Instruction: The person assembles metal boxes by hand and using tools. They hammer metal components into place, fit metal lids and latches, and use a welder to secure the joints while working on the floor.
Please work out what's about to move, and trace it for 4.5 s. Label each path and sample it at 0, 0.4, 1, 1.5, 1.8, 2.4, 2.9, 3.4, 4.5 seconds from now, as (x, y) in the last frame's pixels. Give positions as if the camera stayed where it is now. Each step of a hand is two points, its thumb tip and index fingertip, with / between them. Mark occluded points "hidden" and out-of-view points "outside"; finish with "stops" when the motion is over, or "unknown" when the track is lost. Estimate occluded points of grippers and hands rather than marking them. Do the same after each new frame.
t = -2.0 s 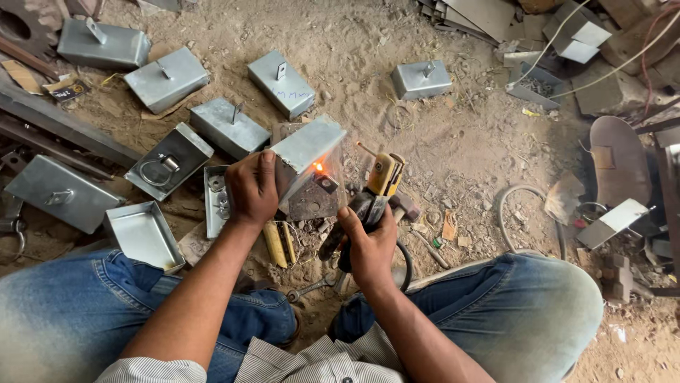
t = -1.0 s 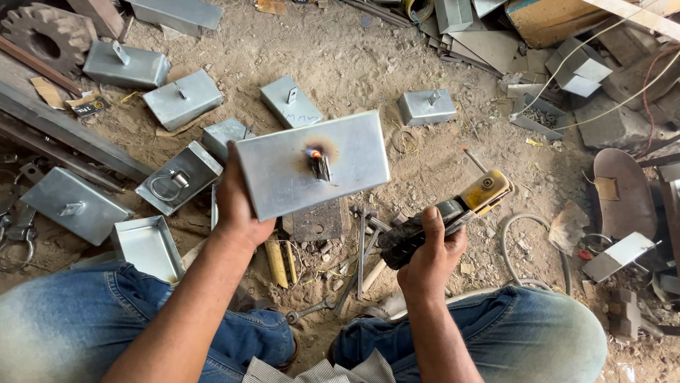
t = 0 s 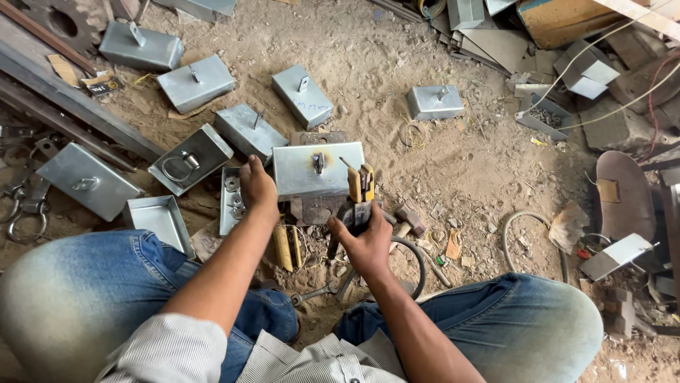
yellow and black welding electrode holder: (360, 209) (357, 209) (356, 205) (356, 206) (358, 206) (353, 207) (356, 206) (353, 206) (373, 202)
left hand: (252, 151)/(257, 159) (368, 252)/(346, 221) (366, 248)/(343, 227) (367, 249)/(341, 227) (366, 249)/(341, 228) (363, 248)/(343, 225) (364, 250)/(342, 228) (360, 249)/(333, 222) (373, 251)/(349, 215)
right hand: (329, 220)/(348, 215) (330, 224)/(354, 215) (333, 221)/(354, 212) (332, 221)/(354, 213) (334, 220)/(356, 213) (329, 223)/(352, 214) (331, 220)/(354, 215) (332, 225)/(343, 219) (343, 213)/(360, 209)

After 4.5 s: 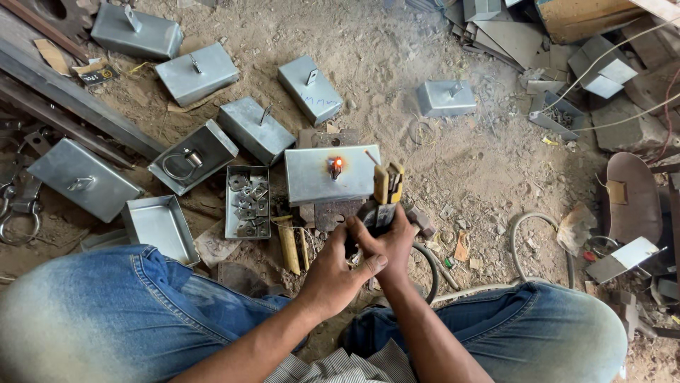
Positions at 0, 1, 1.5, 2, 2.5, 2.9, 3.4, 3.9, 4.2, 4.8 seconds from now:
yellow and black welding electrode holder: (382, 207) (401, 239) (396, 246) (398, 250) (396, 249) (394, 249) (391, 248) (385, 237) (394, 239) (397, 224)
left hand: (384, 261)/(356, 221) (376, 294)/(373, 262) (379, 299)/(370, 270) (376, 308)/(364, 277) (372, 308)/(359, 281) (374, 309)/(360, 282) (371, 303)/(360, 282) (366, 296)/(363, 262) (295, 249)/(285, 244) (238, 187)/(235, 181)
right hand: (351, 219)/(368, 214) (380, 239)/(381, 238) (383, 244)/(385, 244) (384, 246)/(383, 239) (380, 247)/(380, 238) (380, 245)/(380, 236) (377, 246)/(379, 236) (370, 245)/(367, 240) (379, 242)/(382, 237) (379, 226)/(388, 215)

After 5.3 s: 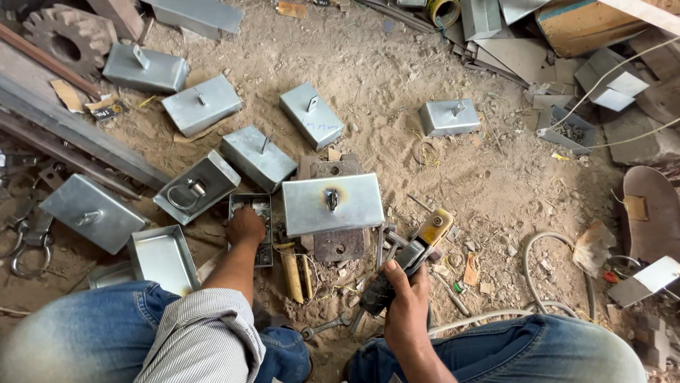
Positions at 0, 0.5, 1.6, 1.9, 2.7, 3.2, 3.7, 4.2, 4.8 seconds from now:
yellow and black welding electrode holder: (409, 259) (411, 261) (408, 263) (400, 261) (398, 260) (397, 263) (397, 266) (397, 268) (405, 263)
small metal tabs with holes: hidden (241, 205) (288, 216) (294, 215) (294, 218) (339, 244) (348, 254) (344, 250) (304, 230)
left hand: (256, 218)/(248, 214) (250, 208)/(243, 212) (284, 209)/(291, 206) (277, 199)/(296, 201) (309, 225)/(299, 200) (334, 247)/(341, 232) (347, 260)/(347, 250) (337, 256)/(340, 252) (305, 238)/(295, 239)
right hand: (389, 264)/(396, 259) (391, 267)/(398, 258) (388, 271)/(399, 258) (381, 270)/(391, 256) (378, 270)/(391, 254) (385, 282)/(380, 258) (385, 287)/(377, 261) (379, 288)/(380, 260) (385, 284)/(391, 259)

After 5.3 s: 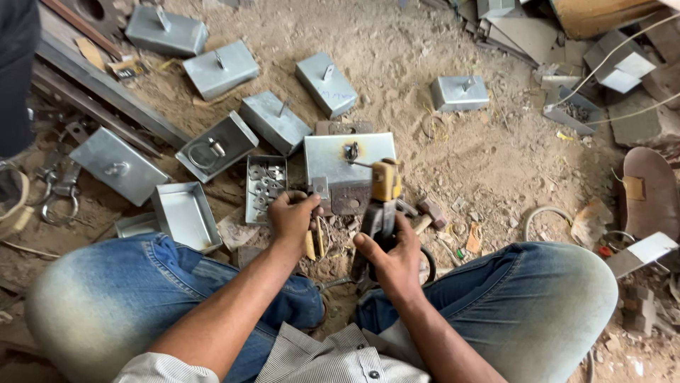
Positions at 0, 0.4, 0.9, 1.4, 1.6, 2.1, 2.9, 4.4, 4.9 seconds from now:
yellow and black welding electrode holder: (379, 213) (365, 212) (363, 209) (357, 208) (356, 206) (353, 207) (348, 208) (353, 200) (348, 207)
right hand: (355, 239)/(373, 221) (344, 237)/(362, 223) (342, 235)/(364, 220) (336, 230)/(365, 203) (337, 230)/(362, 203) (332, 232)/(365, 199) (326, 233)/(357, 199) (331, 227)/(360, 194) (332, 232)/(361, 202)

